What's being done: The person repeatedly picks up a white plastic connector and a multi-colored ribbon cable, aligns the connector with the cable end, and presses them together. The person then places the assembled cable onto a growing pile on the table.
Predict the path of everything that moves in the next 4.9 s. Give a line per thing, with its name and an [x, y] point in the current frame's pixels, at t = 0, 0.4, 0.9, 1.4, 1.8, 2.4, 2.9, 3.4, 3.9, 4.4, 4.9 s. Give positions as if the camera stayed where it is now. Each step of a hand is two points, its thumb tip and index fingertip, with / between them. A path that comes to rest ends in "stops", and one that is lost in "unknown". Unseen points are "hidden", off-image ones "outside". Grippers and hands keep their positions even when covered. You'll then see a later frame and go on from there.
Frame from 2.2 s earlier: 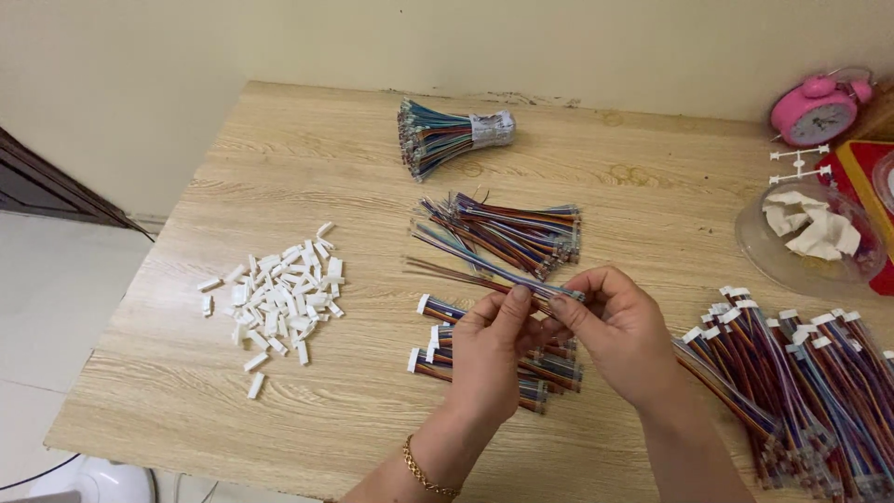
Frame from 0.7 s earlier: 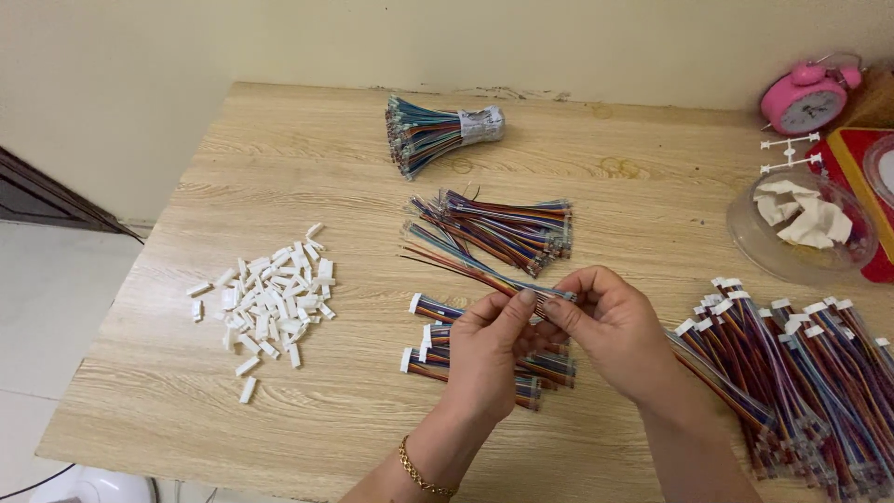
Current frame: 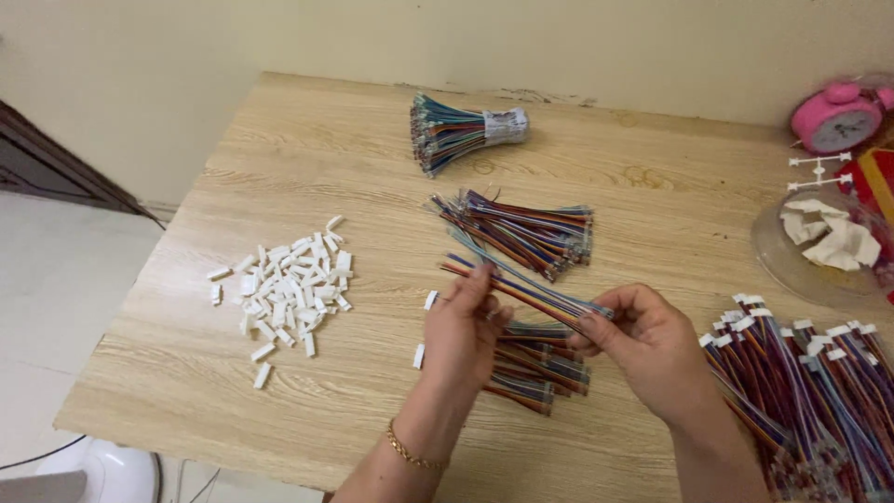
multi-colored ribbon cable: [528, 291] [543, 297] [552, 316] [559, 325] [570, 327] [576, 334] [544, 335] [549, 330] [567, 329] [577, 333] [578, 331]
white plastic connector: hidden hidden hidden hidden hidden hidden hidden hidden [352, 254] [478, 294] [506, 308]
left hand: [479, 270]/[488, 280] [465, 268]/[476, 273] [513, 290]/[519, 298] [524, 297]/[529, 293] [526, 300]/[537, 295] [521, 301]/[529, 300] [491, 298]/[497, 296] [470, 296]/[473, 286] [353, 274]/[359, 265] [472, 301]/[480, 290] [502, 316]/[510, 297]
right hand: [590, 319]/[592, 311] [597, 313]/[601, 302] [535, 302]/[530, 286] [539, 311]/[530, 306] [542, 315]/[534, 311] [546, 318]/[533, 311] [514, 316]/[506, 312] [519, 311]/[516, 314] [540, 313]/[539, 328] stops

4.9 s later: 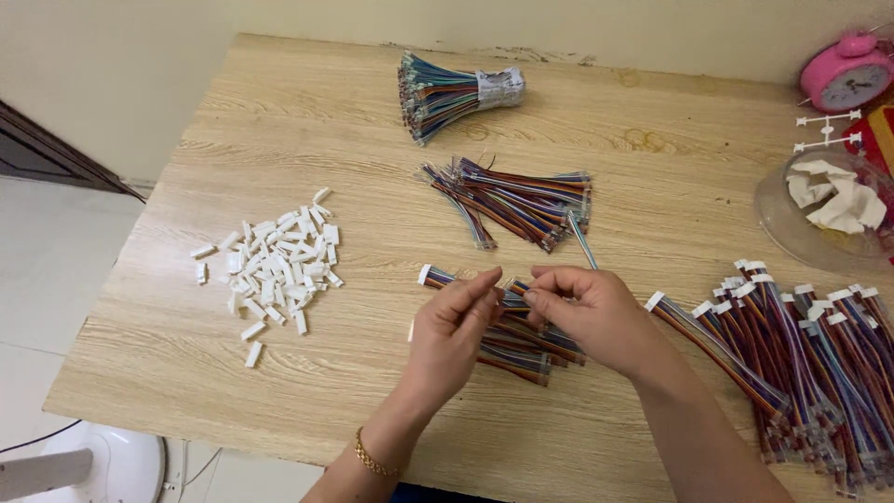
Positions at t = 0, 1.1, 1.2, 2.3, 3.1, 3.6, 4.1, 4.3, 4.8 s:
multi-colored ribbon cable: [573, 310] [581, 302] [580, 303] [594, 305] [598, 307] [594, 304] [599, 306] [602, 308] [608, 309]

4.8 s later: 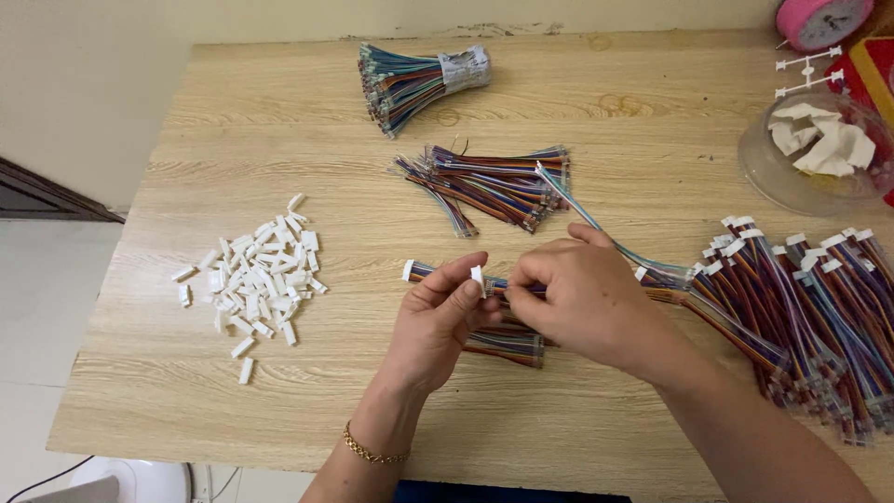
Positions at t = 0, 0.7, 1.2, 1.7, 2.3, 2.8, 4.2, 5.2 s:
multi-colored ribbon cable: [587, 286] [586, 288] [590, 290] [592, 290] [590, 289] [591, 289] [588, 288] [531, 281]
white plastic connector: [478, 281] [479, 283] [484, 285] [488, 283] [487, 283] [491, 282] [496, 281] [455, 269]
left hand: [473, 283]/[482, 258] [475, 285]/[483, 261] [480, 288]/[489, 262] [480, 286]/[490, 262] [483, 287]/[491, 262] [487, 289]/[493, 266] [492, 286]/[498, 268] [452, 273]/[459, 257]
right hand: [515, 297]/[516, 298] [518, 295]/[520, 298] [519, 298]/[522, 299] [522, 298]/[523, 300] [522, 293]/[529, 300] [523, 298]/[525, 298] [517, 292]/[522, 301] [533, 263]/[533, 253]

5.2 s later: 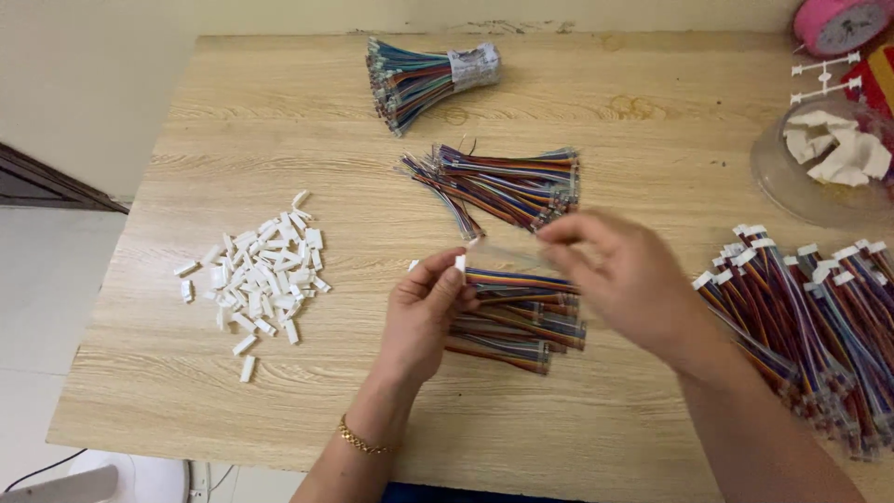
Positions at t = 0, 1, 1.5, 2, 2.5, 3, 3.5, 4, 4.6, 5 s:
multi-colored ribbon cable: [538, 282] [532, 260] [508, 260] [552, 269] [555, 284] [560, 289] [564, 291] [564, 292] [567, 293] [573, 296]
left hand: [458, 273]/[465, 256] [526, 273]/[516, 254] [548, 265]/[552, 266] [471, 238]/[483, 249] [503, 255]/[510, 265] [490, 254]/[510, 258] [497, 258]/[510, 264] [496, 262]/[513, 269] [512, 267]/[517, 270] [510, 266]/[516, 273]
right hand: [542, 265]/[541, 254] [568, 255]/[565, 262] [567, 263]/[567, 267] [617, 257]/[612, 270] [522, 261]/[521, 247] [529, 269]/[529, 278] [534, 273]/[536, 282] [537, 273]/[539, 278] [538, 274]/[542, 276] [538, 279]/[546, 278]

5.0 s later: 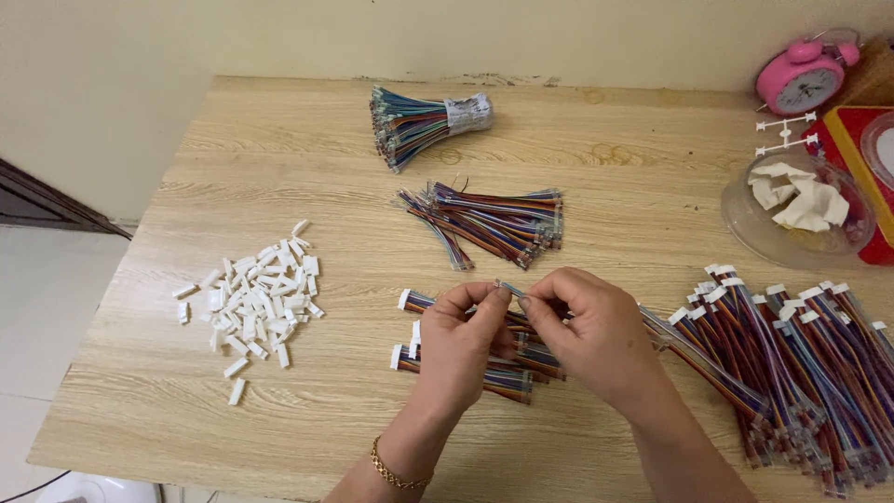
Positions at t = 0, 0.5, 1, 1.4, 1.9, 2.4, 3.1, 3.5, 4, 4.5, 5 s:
left hand: [502, 290]/[507, 298] [499, 290]/[501, 296] [492, 288]/[503, 301] [492, 286]/[499, 295] [470, 298]/[475, 289] [479, 303]/[485, 313] [482, 305]/[492, 307] [481, 305]/[491, 306] [484, 307]/[494, 309] [487, 308]/[496, 310] [495, 313]/[507, 307]
right hand: [529, 304]/[536, 303] [530, 303]/[530, 309] [532, 306]/[533, 314] [517, 298]/[511, 298] [532, 290]/[530, 294] [518, 307]/[522, 311] [517, 314]/[528, 315] [517, 312]/[530, 308] [518, 315]/[526, 316] [521, 314]/[528, 315] [524, 315]/[534, 312]

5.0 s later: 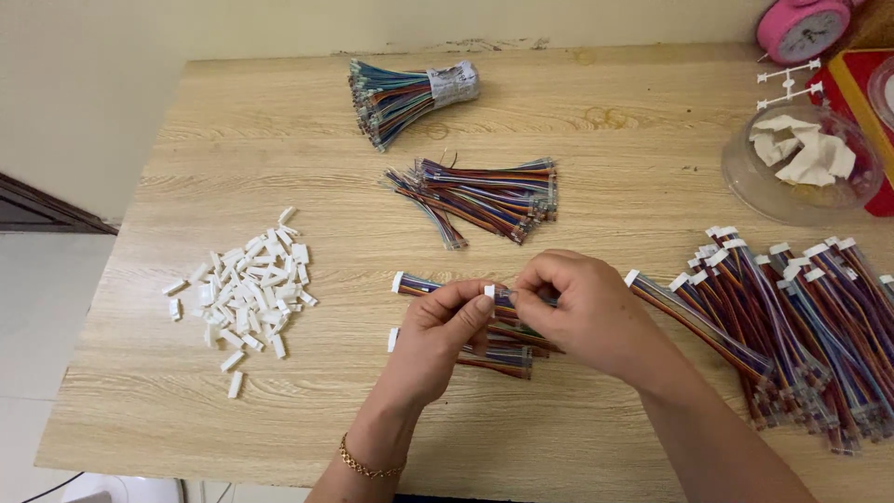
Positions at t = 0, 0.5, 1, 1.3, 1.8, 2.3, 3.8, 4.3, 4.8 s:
multi-colored ribbon cable: [562, 316] [562, 315] [565, 313] [569, 315] [572, 316] [554, 314] [463, 275] [465, 323] [465, 323]
white plastic connector: [489, 298] [488, 296] [486, 293] [492, 296] [497, 300] [484, 298] [409, 306] hidden hidden
multi-colored ribbon cable: hidden hidden hidden hidden hidden hidden [498, 171] [520, 125] [446, 262]
left hand: [486, 300]/[499, 292] [482, 298]/[492, 290] [485, 298]/[498, 290] [488, 302]/[500, 296] [493, 307]/[504, 300] [481, 302]/[491, 299] [427, 308]/[422, 279] [457, 304]/[456, 283] [494, 299]/[495, 254]
right hand: [514, 300]/[525, 296] [513, 299]/[524, 292] [512, 301]/[523, 297] [515, 302]/[524, 299] [516, 308]/[524, 303] [501, 300]/[503, 302] [532, 174]/[537, 156] [569, 125]/[570, 113] [536, 270]/[529, 256]

